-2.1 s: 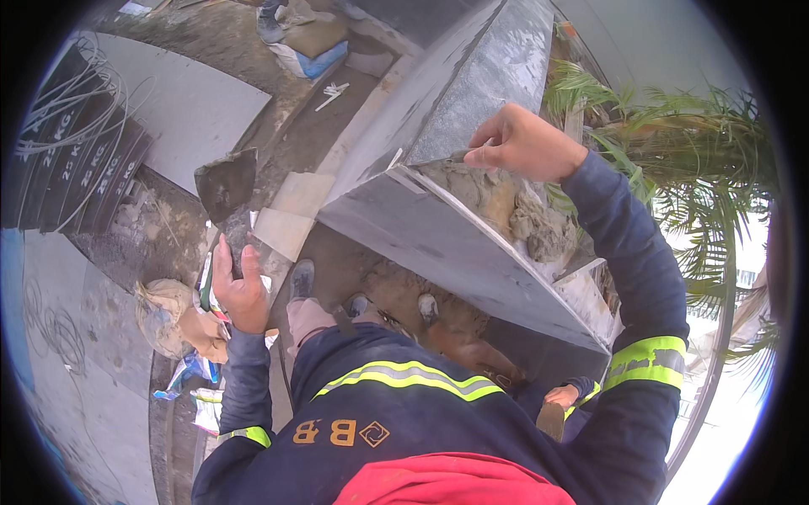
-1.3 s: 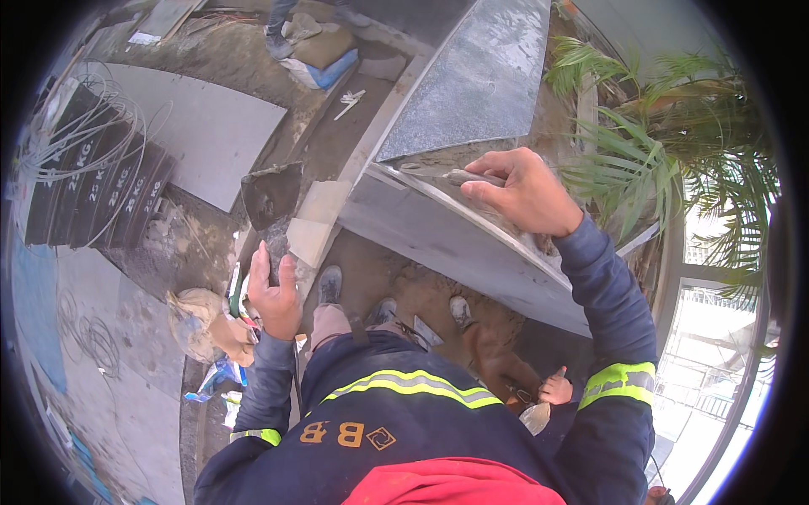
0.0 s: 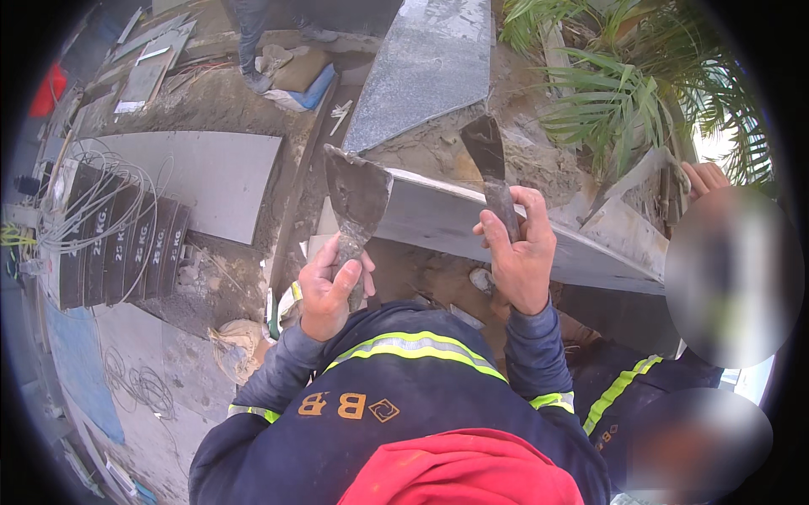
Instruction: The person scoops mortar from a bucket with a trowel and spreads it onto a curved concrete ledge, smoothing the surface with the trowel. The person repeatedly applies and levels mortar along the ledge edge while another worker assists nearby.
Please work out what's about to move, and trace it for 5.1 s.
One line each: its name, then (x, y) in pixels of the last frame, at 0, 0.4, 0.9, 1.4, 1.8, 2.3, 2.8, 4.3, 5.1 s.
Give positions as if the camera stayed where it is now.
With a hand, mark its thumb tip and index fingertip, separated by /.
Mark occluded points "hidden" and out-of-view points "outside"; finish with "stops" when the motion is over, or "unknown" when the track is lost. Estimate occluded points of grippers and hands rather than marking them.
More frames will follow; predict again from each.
wide metal putty knife: (355, 221) (453, 261) (426, 224) (477, 198) (545, 260) (598, 301) (569, 249) (555, 249) (522, 207)
narrow metal putty knife: (494, 179) (490, 243) (504, 271) (638, 282) (584, 366) (599, 463) (605, 308) (567, 305) (529, 275)
left hand: (355, 263)/(357, 229) (436, 295)/(447, 269) (427, 267)/(423, 233) (483, 243)/(475, 207) (538, 285)/(537, 267) (587, 316)/(589, 290) (557, 285)/(545, 249) (538, 292)/(549, 266) (516, 269)/(516, 233)
right hand: (488, 216)/(500, 188) (475, 260)/(501, 211) (497, 304)/(525, 265) (621, 315)/(651, 288) (576, 374)/(568, 366) (587, 476)/(591, 457) (610, 336)/(589, 320) (580, 329)/(553, 319) (538, 304)/(516, 297)

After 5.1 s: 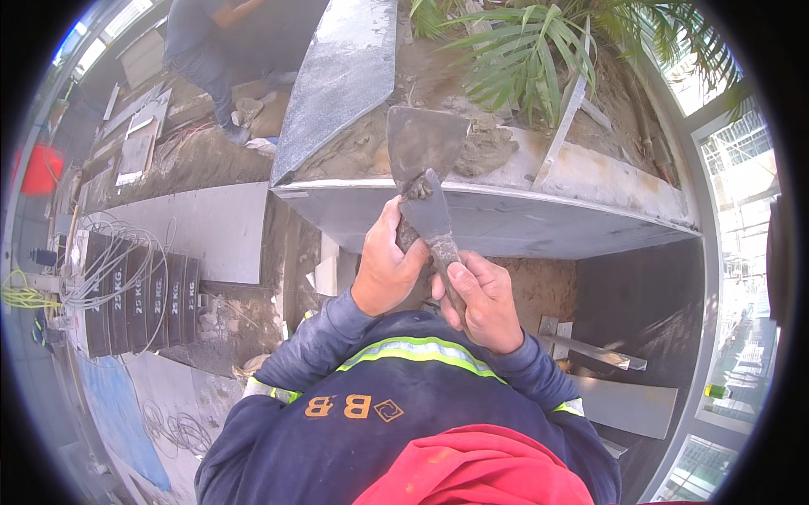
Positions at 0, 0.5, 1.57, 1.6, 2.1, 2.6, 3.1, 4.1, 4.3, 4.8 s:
wide metal putty knife: (416, 174) (408, 179) (444, 198) (446, 190) (434, 185) (404, 167) (451, 139) (537, 221) (508, 238) (571, 201)
narrow metal putty knife: (439, 237) (467, 234) (511, 242) (504, 245) (500, 254) (528, 261) (554, 279) (588, 325) (550, 307) (582, 355)
left hand: (429, 236)/(418, 201) (430, 230)/(419, 208) (450, 245)/(443, 229) (451, 244)/(445, 229) (453, 236)/(443, 220) (428, 209)/(419, 193) (455, 180)/(451, 163) (523, 235)/(514, 246) (493, 247)/(489, 260) (569, 201)/(566, 207)
right hand: (456, 265)/(435, 264) (483, 262)/(459, 261) (523, 265)/(497, 267) (516, 268)/(491, 269) (514, 276)/(486, 275) (541, 286)/(522, 291) (570, 295)/(552, 294) (580, 348)/(554, 331) (571, 326)/(534, 320) (574, 377)/(550, 354)

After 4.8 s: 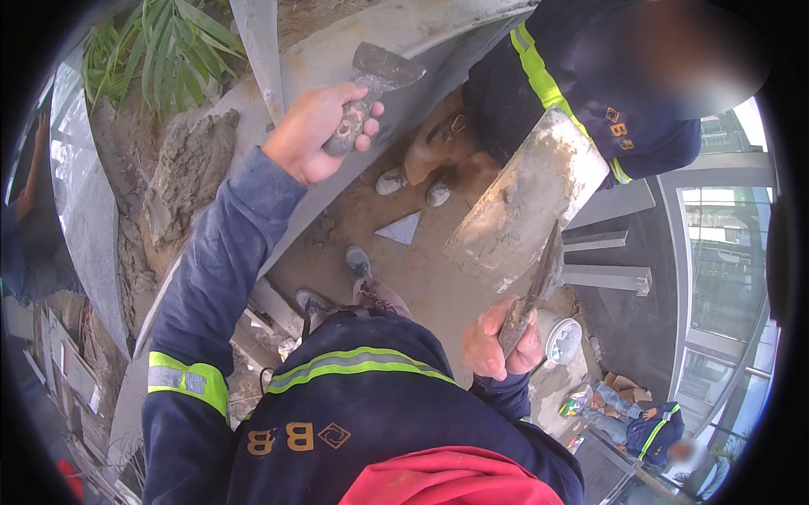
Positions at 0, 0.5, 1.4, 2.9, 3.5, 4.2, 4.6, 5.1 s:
wide metal putty knife: (370, 86) (288, 136) (200, 206) (204, 340) (176, 428) (178, 429) (184, 435) (213, 441)
narrow metal putty knife: (533, 293) (428, 169) (236, 195) (196, 263) (154, 363) (128, 377) (136, 358) (204, 441)
left hand: (366, 88)/(372, 97) (304, 188)/(295, 157) (242, 245)/(210, 229) (209, 388)/(212, 346) (185, 458)/(187, 431) (173, 460)/(221, 443) (173, 470)/(223, 440) (208, 479)/(247, 445)
right hand: (539, 331)/(485, 323) (458, 202)/(418, 207) (266, 228)/(240, 246) (238, 292)/(197, 233) (195, 353)/(134, 376) (149, 381)/(174, 422) (180, 365)/(191, 423) (245, 469)/(244, 464)

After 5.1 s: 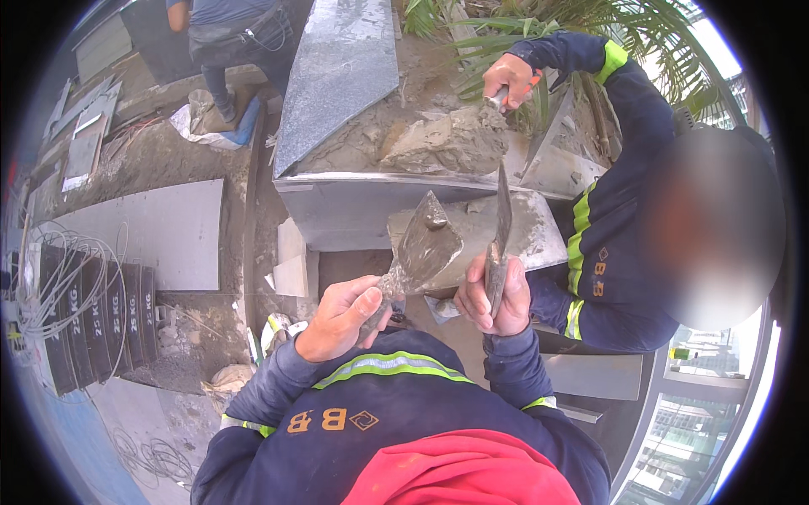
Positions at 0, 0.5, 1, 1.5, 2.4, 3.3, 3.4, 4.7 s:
wide metal putty knife: (410, 268) (370, 248) (455, 222) (506, 248) (482, 232) (480, 244) (477, 257) (375, 216)
narrow metal putty knife: (501, 242) (441, 291) (493, 298) (530, 280) (523, 276) (544, 287) (549, 279) (408, 268)
left hand: (373, 288)/(397, 298) (358, 262)/(371, 276) (432, 243)/(432, 254) (491, 252)/(489, 258) (458, 243)/(458, 244) (471, 259)/(459, 269) (469, 268)/(458, 280) (362, 242)/(378, 253)
right hand: (518, 264)/(470, 279) (463, 318)/(439, 317) (495, 334)/(481, 318) (526, 316)/(513, 300) (521, 309)/(505, 304) (540, 304)/(532, 291) (546, 296)/(530, 286) (438, 271)/(415, 278)

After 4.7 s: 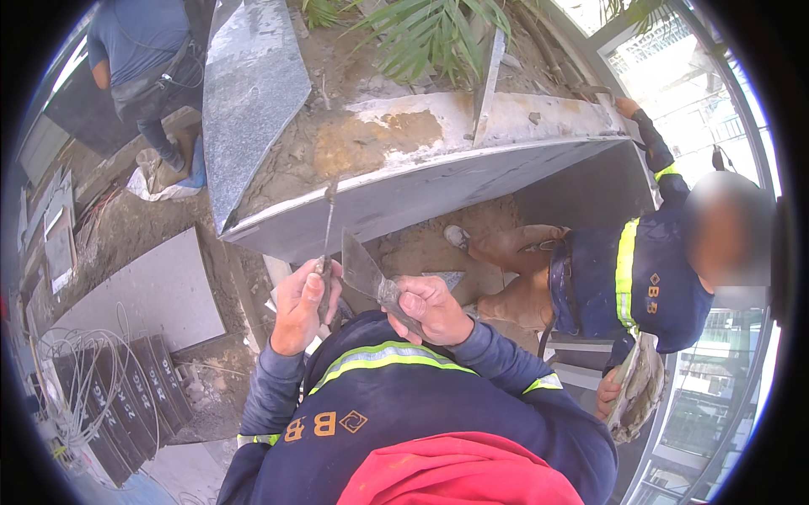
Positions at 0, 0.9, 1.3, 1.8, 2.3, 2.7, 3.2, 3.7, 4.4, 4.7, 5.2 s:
wide metal putty knife: (329, 240) (411, 209) (469, 158) (449, 172) (418, 156) (446, 146) (404, 117) (309, 207) (298, 227) (351, 235) (293, 307)
narrow metal putty knife: (379, 287) (455, 170) (505, 151) (478, 121) (440, 155) (480, 136) (463, 146) (395, 104) (336, 131) (317, 137) (272, 166)
left hand: (320, 277)/(346, 275) (408, 224)/(395, 235) (472, 167)/(449, 182) (439, 182)/(421, 197) (422, 176)/(414, 191) (448, 157)/(436, 178) (413, 151)/(389, 163) (327, 244)/(310, 236) (309, 277)/(277, 267) (352, 283)/(322, 268) (313, 331)/(297, 331)
right hand: (412, 282)/(391, 293) (447, 216)/(475, 174) (487, 181)/(512, 152) (466, 171)/(481, 132) (458, 184)/(454, 146) (475, 165)/(482, 140) (473, 176)/(462, 156) (429, 112)/(404, 86) (375, 129)/(336, 113) (357, 140)/(319, 123) (293, 159)/(276, 151)

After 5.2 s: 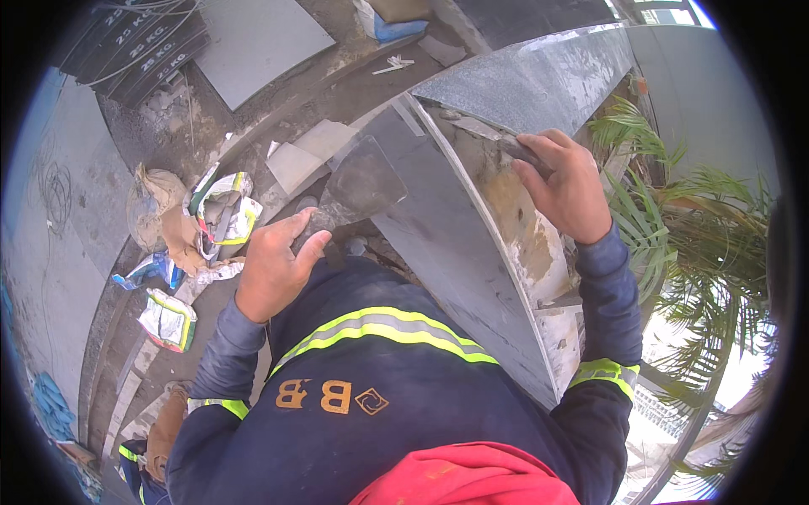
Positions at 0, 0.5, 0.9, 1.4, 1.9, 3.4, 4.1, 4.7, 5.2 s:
wide metal putty knife: (341, 202) (317, 195) (322, 191) (336, 187) (329, 187) (335, 164) (335, 156) (366, 202) (367, 198)
narrow metal putty knife: (506, 143) (498, 122) (495, 110) (487, 122) (488, 125) (492, 133) (501, 142) (449, 201) (494, 218)
left hand: (325, 238)/(311, 215) (298, 232)/(286, 212) (300, 228)/(290, 205) (310, 224)/(301, 201) (305, 222)/(294, 200) (309, 197)/(300, 175) (309, 190)/(302, 167) (338, 223)/(334, 198) (335, 221)/(334, 179)
right hand: (521, 166)/(522, 145) (512, 134)/(515, 119) (506, 119)/(510, 107) (503, 151)/(510, 132) (494, 142)/(500, 124) (498, 155)/(504, 134) (500, 160)/(510, 139) (480, 201)/(468, 208) (522, 226)/(520, 226)

